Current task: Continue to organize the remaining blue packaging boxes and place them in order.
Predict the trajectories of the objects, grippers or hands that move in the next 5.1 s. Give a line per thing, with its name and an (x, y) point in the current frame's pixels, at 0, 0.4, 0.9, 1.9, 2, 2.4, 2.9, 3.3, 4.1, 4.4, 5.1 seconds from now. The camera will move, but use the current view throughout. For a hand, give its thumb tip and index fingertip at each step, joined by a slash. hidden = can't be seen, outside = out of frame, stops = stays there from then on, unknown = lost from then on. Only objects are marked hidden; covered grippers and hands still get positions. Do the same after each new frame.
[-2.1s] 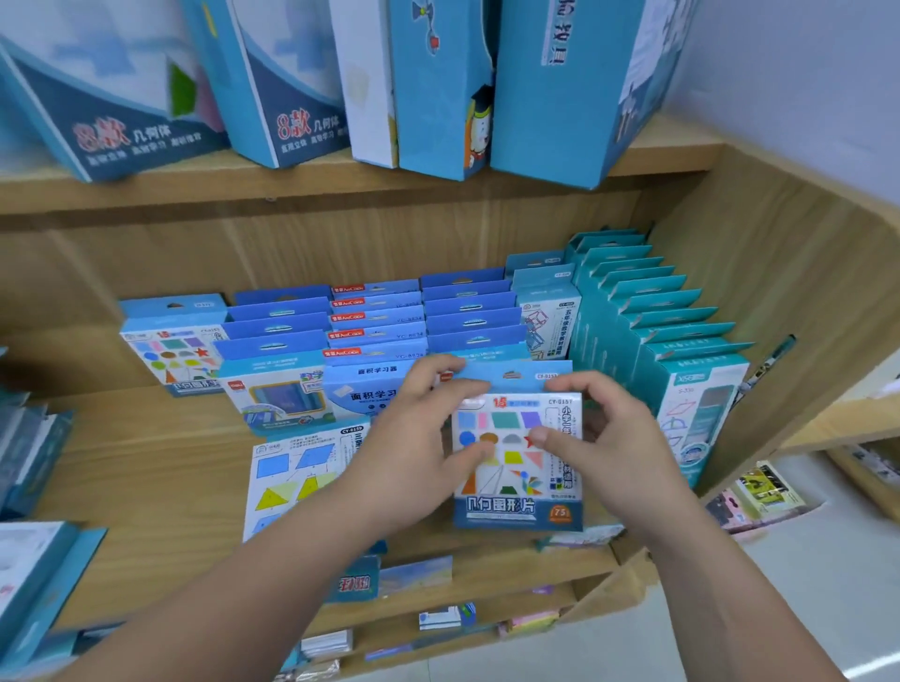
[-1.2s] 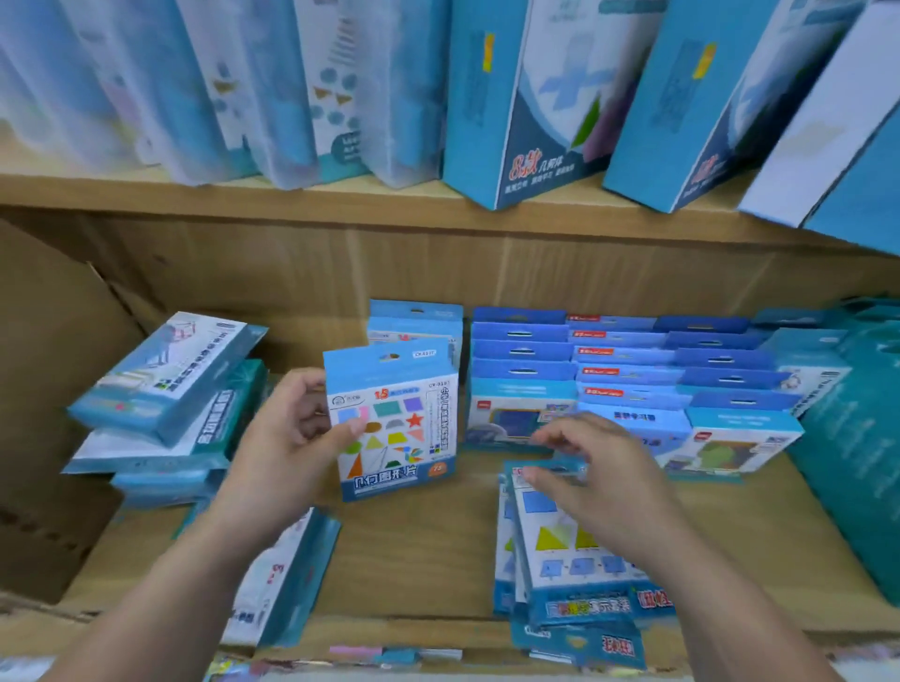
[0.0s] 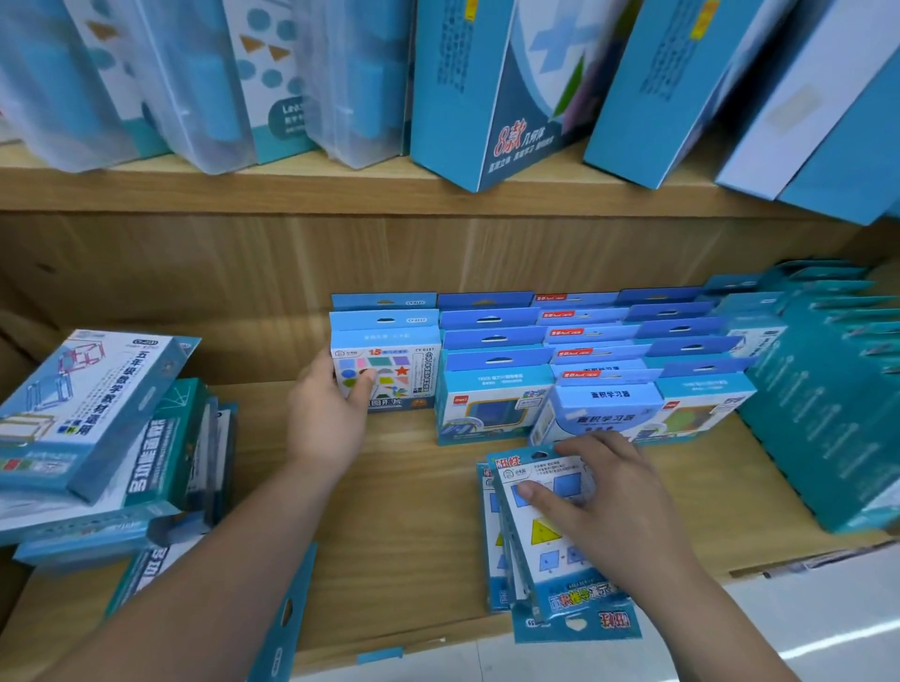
teal box with blue and yellow shapes: (558, 532) (567, 529) (574, 527) (357, 479) (342, 453) (266, 402) (261, 370) (268, 355) stops
blue box with wireframe cuboids: (87, 408) (87, 408) (87, 408) (87, 408) (87, 408) (81, 402) (70, 412) (80, 413) (444, 402) (626, 410) (824, 380)
left hand: (370, 370)/(355, 360) (383, 410)/(337, 377) (534, 514)/(524, 504) (208, 498)/(174, 461) (158, 471)/(88, 427) (175, 493)/(95, 410) (166, 489)/(78, 411) (100, 476)/(79, 414) (426, 490)/(406, 399) (607, 438)/(577, 363) (817, 387)/(815, 361)
right hand: (523, 484)/(553, 447) (574, 481)/(597, 440) (589, 498)/(586, 473) (387, 455)/(399, 409) (373, 442)/(389, 401) (282, 387)/(295, 340) (282, 353)/(285, 308) (298, 338)/(318, 307) (482, 385)/(487, 362) (667, 407)/(657, 375) (852, 483)/(852, 421)

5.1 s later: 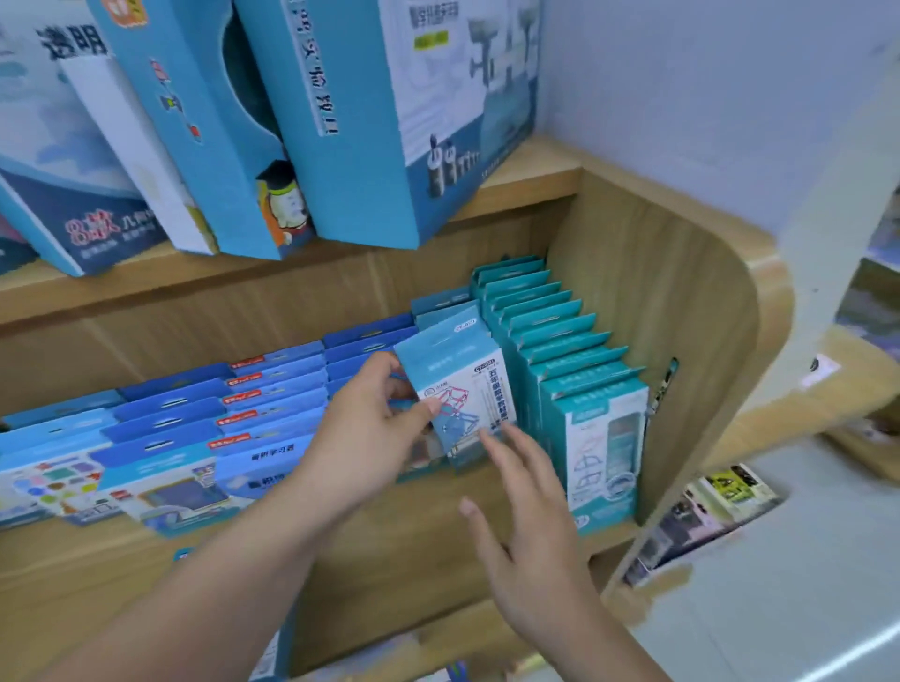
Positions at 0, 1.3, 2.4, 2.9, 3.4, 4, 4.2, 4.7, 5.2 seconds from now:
blue box with wireframe cuboids: (458, 387) (468, 380) (470, 368) (470, 368) (470, 368) (470, 368) hidden hidden hidden
teal box with blue and yellow shapes: (267, 650) (267, 650) (267, 650) (246, 629) (113, 633) outside outside outside outside
left hand: (439, 399)/(430, 373) (443, 374)/(446, 323) (222, 500)/(218, 479) (167, 649)/(168, 609) outside/(31, 564) outside outside outside outside
right hand: (465, 496)/(479, 425) (454, 450)/(461, 384) (380, 495)/(381, 463) (249, 604)/(269, 536) (99, 599)/(92, 556) outside outside outside outside

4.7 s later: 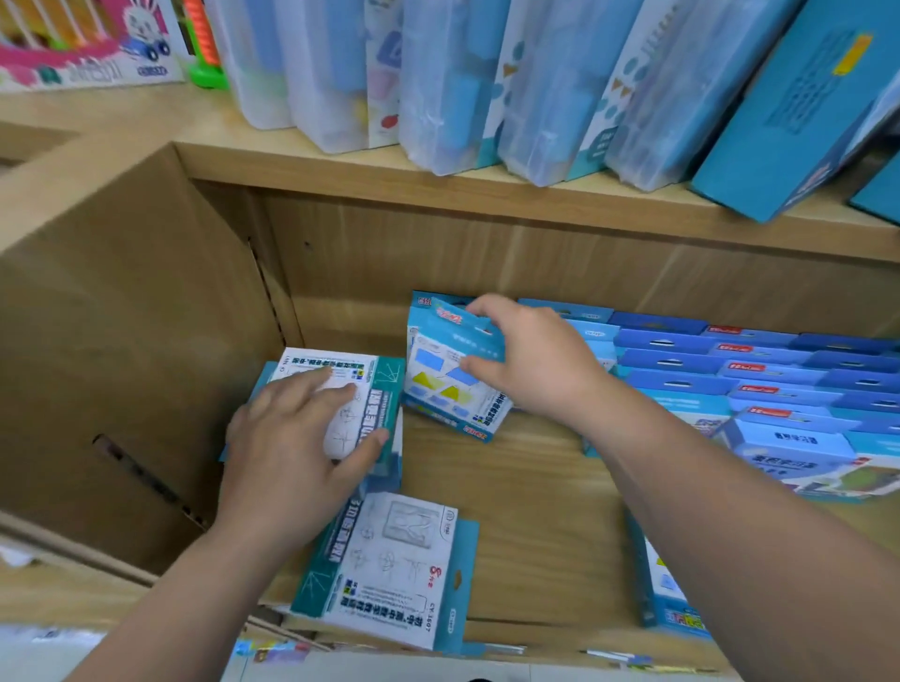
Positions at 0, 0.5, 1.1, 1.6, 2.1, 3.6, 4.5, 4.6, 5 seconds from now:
teal box with blue and yellow shapes: (458, 368) (445, 356) (460, 350) stops
green and white box with graph drawings: (335, 401) (334, 403) (356, 433) (397, 434) (435, 393) (339, 324) stops
blue box with wireframe cuboids: hidden hidden hidden (305, 402) (305, 402) (294, 440) (449, 476) (470, 471) (693, 482)
left hand: (379, 431)/(348, 397) (377, 435)/(350, 398) (385, 493)/(377, 428) (371, 470)/(315, 387) (345, 470)/(342, 428) (334, 478)/(277, 412) (378, 471)/(367, 440) (431, 480)/(434, 441) (646, 498)/(623, 460)
right hand: (461, 359)/(464, 312) (443, 342)/(443, 290) (372, 392)/(385, 356) (424, 419)/(415, 381) (450, 346)/(465, 318) (366, 352)/(372, 346) (464, 482)/(460, 438) (493, 485)/(484, 433) (679, 476)/(673, 451)

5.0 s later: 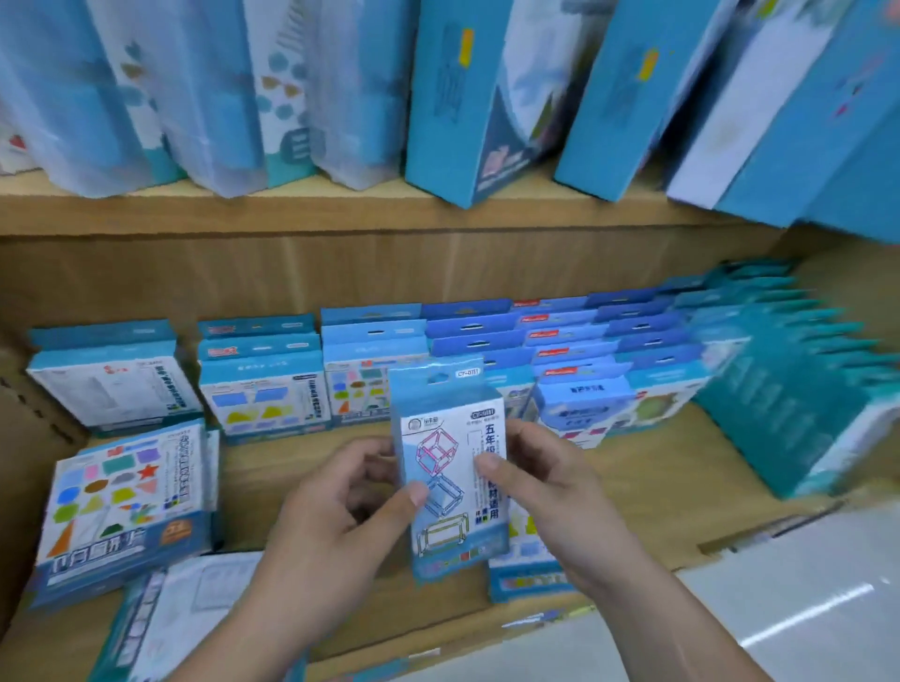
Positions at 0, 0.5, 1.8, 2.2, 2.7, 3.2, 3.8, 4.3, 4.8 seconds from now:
blue box with wireframe cuboids: (453, 467) (728, 444) (765, 393) (746, 383) (724, 372) stops
teal box with blue and yellow shapes: (529, 555) (529, 555) (529, 555) (529, 555) (529, 555) (529, 555) (532, 528) (514, 524) (366, 470)
left hand: (433, 489)/(416, 456) (698, 446)/(663, 418) (758, 378)/(748, 340) (733, 374)/(725, 327) (725, 367)/(717, 320) (667, 423)/(643, 391) (541, 549)/(519, 514) (478, 532)/(472, 518) (270, 523)/(247, 477)
right hand: (476, 455)/(472, 432) (711, 441)/(703, 414) (742, 464)/(753, 407) (731, 465)/(745, 408) (714, 446)/(724, 388) (716, 460)/(711, 419) (580, 515)/(560, 469) (533, 506)/(550, 492) (416, 469)/(429, 420)

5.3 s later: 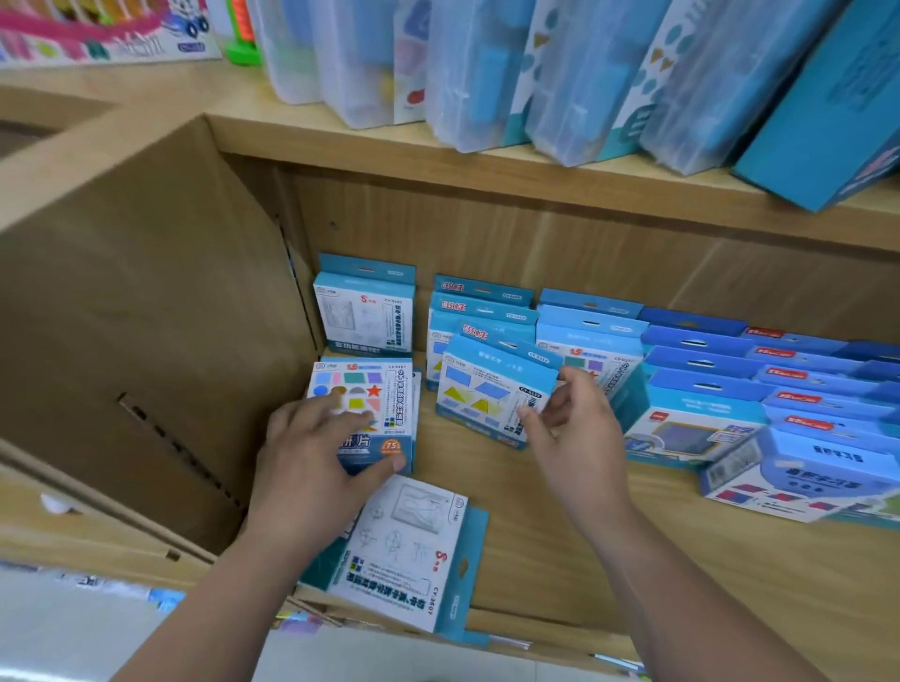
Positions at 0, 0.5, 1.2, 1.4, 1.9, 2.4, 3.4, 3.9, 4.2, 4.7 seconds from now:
teal box with blue and yellow shapes: (495, 387) (468, 362) (514, 390) (514, 390) (514, 390) (514, 390) (494, 380) (479, 371) (492, 369) (512, 367)
light blue box with multicolored shapes: (360, 408) (360, 408) (359, 408) (359, 411) (377, 447) (390, 454) (595, 447) (572, 383) stops
left hand: (399, 457)/(368, 420) (395, 461)/(364, 420) (415, 460)/(333, 370) (414, 475)/(325, 368) (421, 549)/(327, 421) (429, 542)/(326, 428) (457, 377)/(447, 327) (437, 360)/(434, 299) (453, 362)/(442, 292) (466, 362)/(453, 290)
right hand: (522, 406)/(552, 368) (507, 381)/(530, 395) (493, 462)/(496, 437) (494, 463)/(495, 447) (454, 435)/(446, 417) (445, 443)/(439, 420) (644, 449)/(641, 405) (617, 388)/(630, 343) (605, 385)/(634, 336) (610, 383)/(637, 336)

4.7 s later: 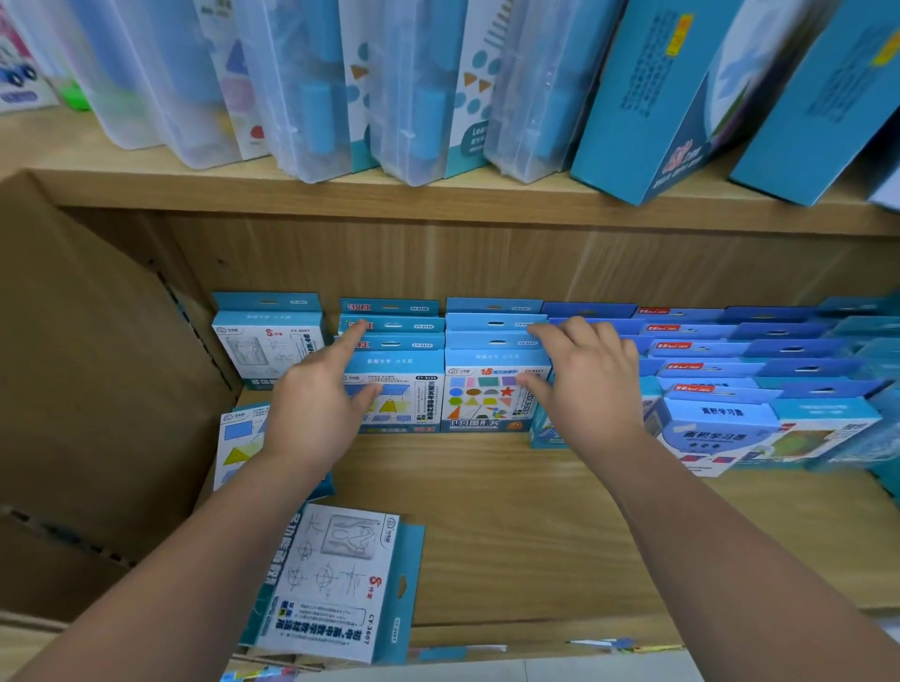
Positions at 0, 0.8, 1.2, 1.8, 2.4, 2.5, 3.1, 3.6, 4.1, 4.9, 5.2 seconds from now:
green and white box with graph drawings: (335, 584) (288, 606) (354, 572) (479, 538) (485, 535) (486, 535) (496, 539) (499, 541) (493, 546) (480, 561) (428, 562)
teal box with blue and yellow shapes: (253, 450) (253, 450) (251, 463) (290, 510) (351, 567) (351, 570) (339, 458) (384, 412) (389, 405) stops
left hand: (378, 380)/(354, 312) (264, 510)/(258, 466) (270, 511)/(259, 471) (331, 523)/(251, 460) (366, 619)/(320, 485) (369, 618)/(326, 491) (312, 469)/(298, 431) (353, 420)/(334, 393) (375, 476)/(352, 447) (399, 564)/(389, 518) (342, 575)/(331, 536)
right hand: (522, 379)/(540, 331) (325, 625)/(324, 507) (396, 626)/(369, 517) (487, 577)/(492, 490) (476, 574)/(508, 458) (476, 573)/(510, 458) (484, 567)/(517, 458) (483, 569)/(533, 459) (491, 599)/(517, 463) (480, 534)/(478, 476) (439, 546)/(406, 462)

